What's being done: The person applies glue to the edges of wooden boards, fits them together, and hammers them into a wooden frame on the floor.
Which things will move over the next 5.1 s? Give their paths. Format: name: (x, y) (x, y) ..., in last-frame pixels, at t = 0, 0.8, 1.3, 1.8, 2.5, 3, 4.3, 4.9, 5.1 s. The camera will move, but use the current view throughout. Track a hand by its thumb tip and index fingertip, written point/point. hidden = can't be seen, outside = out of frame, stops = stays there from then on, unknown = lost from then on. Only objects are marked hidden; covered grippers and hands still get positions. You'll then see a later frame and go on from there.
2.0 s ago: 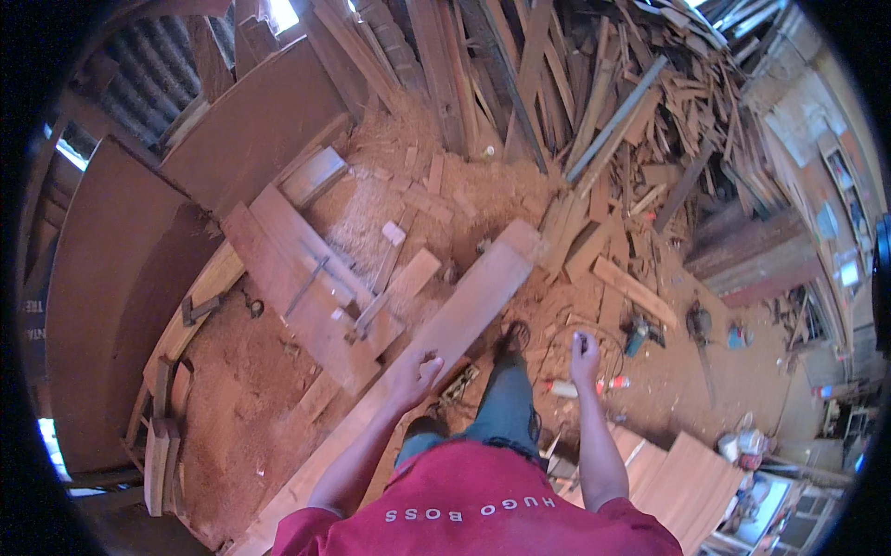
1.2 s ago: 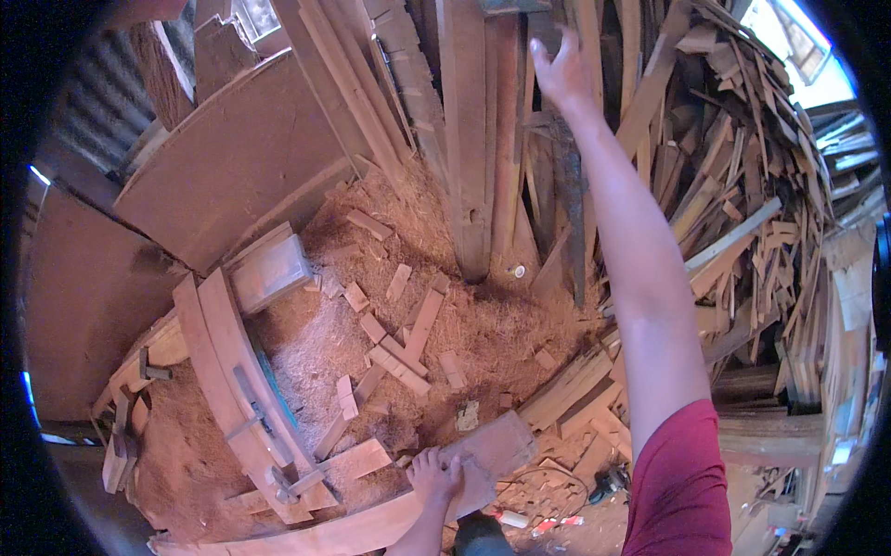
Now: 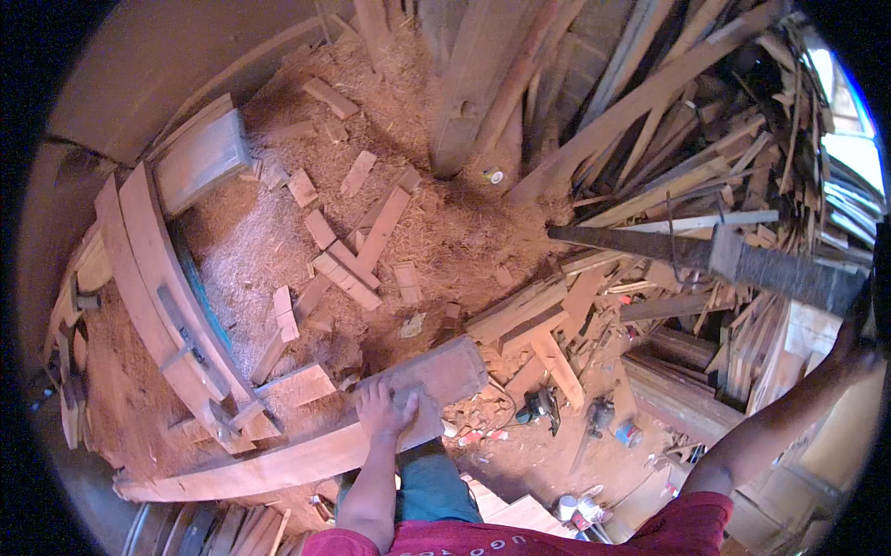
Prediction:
long metal bar clamp: (745, 261) (650, 483) (562, 485) (474, 553) (209, 465) (195, 425) (195, 415) (201, 383) (196, 398)
bent metal rod: (672, 243) hidden hidden hidden hidden hidden (167, 414) (166, 406) (169, 415)
left hand: (414, 396)/(385, 379) (568, 342)/(564, 352) (578, 402)/(569, 408) (520, 505)/(511, 504) (157, 430)/(163, 428) (173, 383)/(171, 379) (177, 408)/(181, 406) (173, 402)/(178, 401) (154, 398)/(159, 397)

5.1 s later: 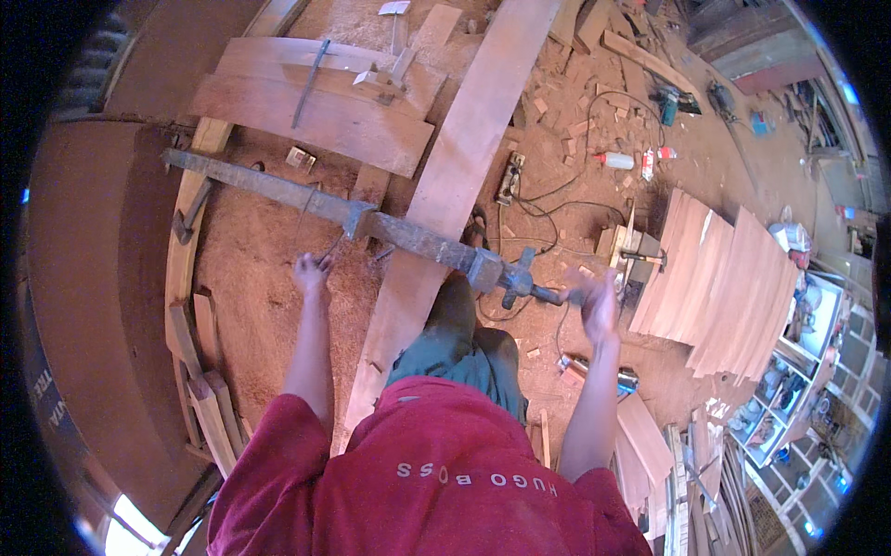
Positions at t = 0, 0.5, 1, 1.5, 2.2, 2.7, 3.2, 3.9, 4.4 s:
long metal bar clamp: (356, 218) (357, 225) (356, 220) (356, 221) (359, 221) (360, 226) (325, 202) stops
thin dark metal file: (309, 83) (309, 83) (309, 83) (309, 83) (309, 83) (310, 81) (255, 71) (301, 371) (276, 361)
flat wooden-handled tool: (337, 63) (337, 63) (337, 63) (337, 63) (337, 63) (347, 64) (289, 75) (271, 332) (277, 309)
wooden marking gauge: (381, 82) (381, 82) (381, 82) (381, 82) (381, 82) (381, 82) (381, 82) (298, 317) (276, 332)
bent metal rod: (326, 250) (323, 329) (320, 313) stops
left hand: (302, 256)/(310, 256) (304, 329)/(304, 331) (486, 304)/(487, 253) (471, 287)/(491, 253) (475, 288)/(496, 255) (348, 84)/(346, 58) (281, 78)/(295, 53) (265, 337)/(253, 331) (266, 233)/(261, 227)
right hand: (609, 273)/(568, 276) (626, 270)/(571, 277) (617, 268)/(571, 271) (619, 265)/(568, 284) (578, 316)/(546, 326) (599, 300)/(586, 311) (412, 99)/(422, 77) (289, 330)/(290, 310) (412, 65)/(430, 50)

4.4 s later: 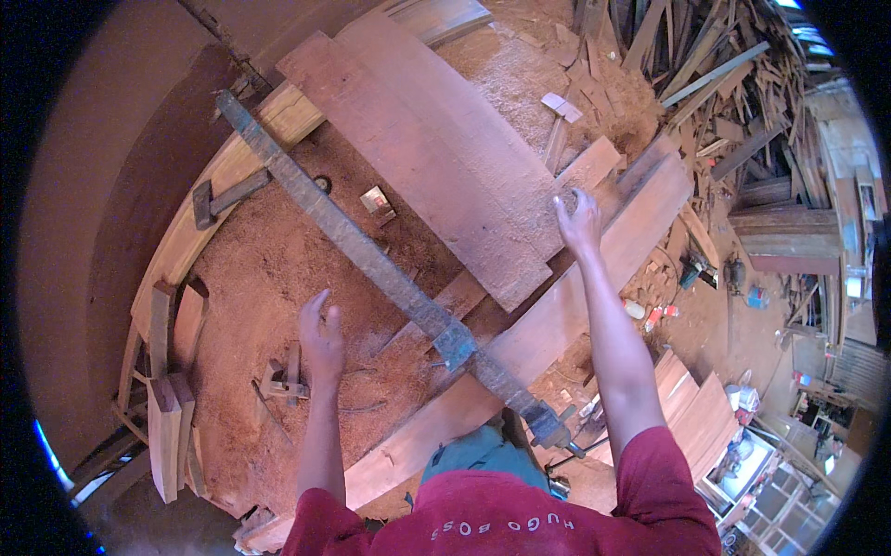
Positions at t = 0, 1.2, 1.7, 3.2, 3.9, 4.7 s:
wide reddish board with grain streak: (418, 167) (417, 183) (422, 196) (391, 354) (489, 401) (484, 366)
left hand: (333, 309)/(324, 294) (434, 185)/(414, 191) (410, 189)/(403, 186) (211, 481)/(239, 390) (378, 457)/(391, 431) (410, 448)/(442, 426)
right hand: (556, 199)/(574, 189) (563, 253)/(569, 240) (497, 344)/(510, 305) (620, 451)/(635, 423) (637, 319)/(618, 310) (502, 150)/(513, 155)

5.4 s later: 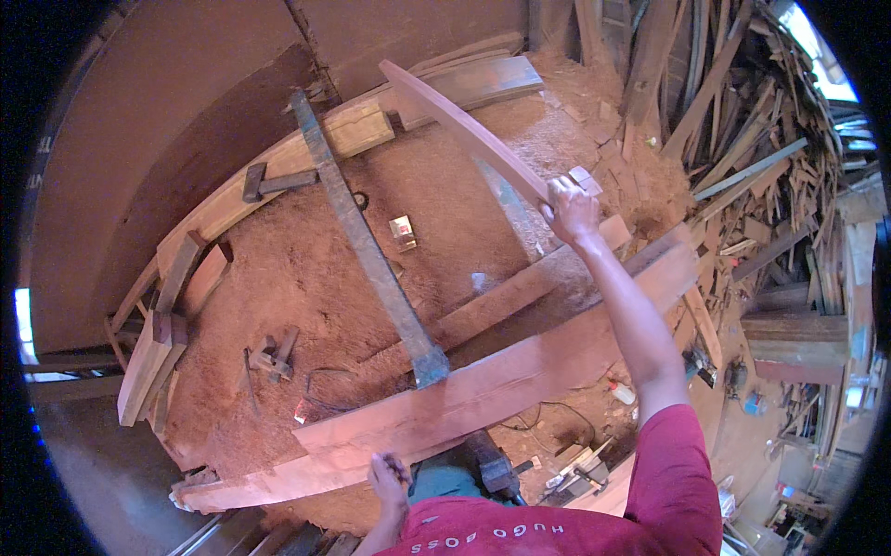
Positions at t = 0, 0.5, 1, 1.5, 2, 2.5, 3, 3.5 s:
wide reddish board with grain streak: (480, 389) (480, 389) (480, 389) (480, 389) (480, 389) (480, 389) (480, 389) (438, 367)
smooth pinkish wooden board: (487, 150) (467, 399) (485, 464) (483, 451) (473, 419) (471, 412) (477, 428) (469, 452)
left hand: (374, 456)/(395, 456) (313, 431)/(340, 372) (400, 492)/(406, 489) (408, 487)/(412, 486) (407, 469)/(414, 465) (344, 481)/(356, 474) (351, 495)/(361, 492) (294, 415)/(295, 414)
right hand: (542, 204)/(553, 194) (587, 426)/(585, 407) (547, 467)/(532, 459) (582, 407)/(580, 398) (573, 380)/(563, 379) (569, 378)/(565, 378) (588, 392)/(589, 389) (598, 280)/(617, 271)

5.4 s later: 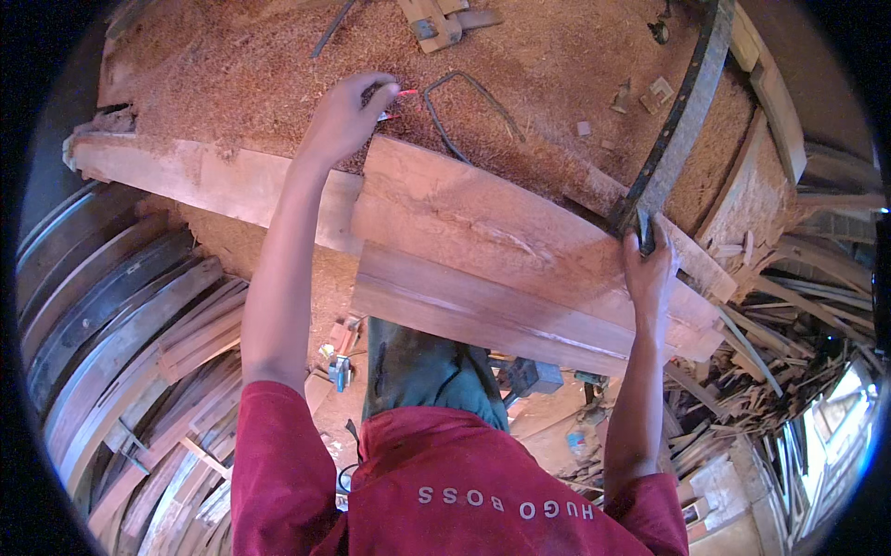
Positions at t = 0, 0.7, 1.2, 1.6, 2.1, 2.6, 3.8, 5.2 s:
long metal bar clamp: (651, 188) (653, 186) (652, 185) (645, 188) (645, 184) (648, 179) (531, 371) (531, 371)
wide reddish board with grain streak: (522, 243) (522, 243) (522, 243) (522, 243) (522, 243) (522, 243) (548, 249) (578, 205)
smooth pinkish wooden board: (494, 313) (494, 313) (494, 313) (494, 313) (494, 313) (494, 313) (494, 313) (530, 291)
bent metal rod: (459, 100) (474, 104) (622, 162) (645, 196) (651, 196) (665, 194) (665, 181) hidden
left hand: (395, 89)/(387, 81) (466, 84)/(479, 77) (588, 146)/(592, 136) (617, 182)/(615, 175) (626, 185)/(623, 175) (647, 181)/(640, 174) (454, 163)/(430, 135) (365, 238)/(349, 212)
right hand: (632, 231)/(654, 216) (624, 231)/(654, 216) (620, 233)/(653, 217) (613, 233)/(649, 218) (613, 230)/(647, 218) (617, 231)/(651, 222) (634, 341)/(656, 340) (581, 363)/(567, 351)

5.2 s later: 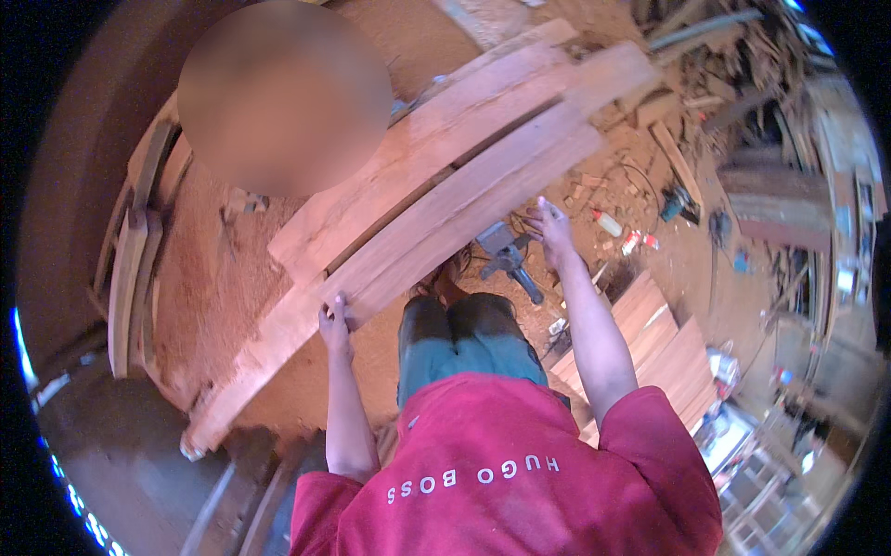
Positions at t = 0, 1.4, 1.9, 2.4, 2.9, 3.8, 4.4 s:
smooth pinkish wooden board: (459, 215) hidden hidden (459, 199) (456, 212) (492, 215) (487, 221)
white glue bottle with red cap: (607, 222) (607, 222) (621, 215) (671, 224) (655, 261) (369, 342) (357, 353)
left hand: (336, 299)/(330, 301) (467, 290)/(448, 285) (464, 291)/(444, 286) (312, 301)/(303, 297) (358, 303)/(349, 288) (368, 332)/(356, 315) (368, 335)/(356, 316)
right hand: (541, 200)/(532, 208) (610, 225)/(601, 231) (632, 218)/(622, 212) (690, 233)/(670, 210) (691, 269)/(655, 232) (367, 362)/(375, 327) (352, 373)/(358, 340)

